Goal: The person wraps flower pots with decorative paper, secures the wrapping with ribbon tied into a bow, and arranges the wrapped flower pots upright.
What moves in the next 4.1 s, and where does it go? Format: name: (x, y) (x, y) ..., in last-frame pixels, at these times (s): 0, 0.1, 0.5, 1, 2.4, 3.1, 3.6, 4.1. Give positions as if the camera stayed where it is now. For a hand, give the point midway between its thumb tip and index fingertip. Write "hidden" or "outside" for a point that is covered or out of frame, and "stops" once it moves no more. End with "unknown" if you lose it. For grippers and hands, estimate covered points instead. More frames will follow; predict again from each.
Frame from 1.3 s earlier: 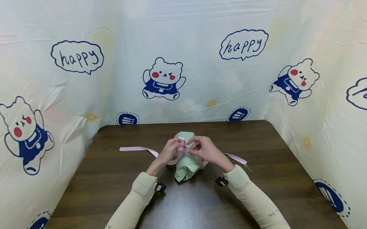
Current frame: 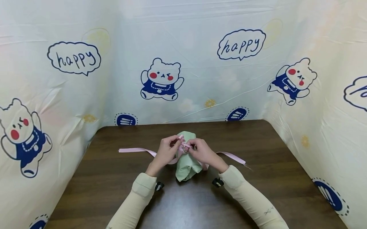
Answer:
left hand: (178, 141) (177, 141) (176, 140) (170, 139) (156, 145) (153, 156) (153, 159) (159, 158)
right hand: (182, 150) (182, 150) (185, 145) (188, 143) (198, 147) (201, 155) (202, 156) (198, 155)

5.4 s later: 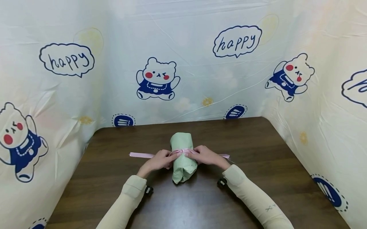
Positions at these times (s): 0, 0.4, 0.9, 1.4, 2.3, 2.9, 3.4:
flower pot wrapped in green paper: (183, 158) (185, 155) (185, 150) (185, 146) (187, 141) (188, 143) hidden
left hand: (169, 160) (170, 159) (175, 155) (176, 150) (175, 144) (176, 146) unknown
right hand: (184, 158) (186, 157) (186, 155) (185, 151) (185, 147) (185, 150) unknown

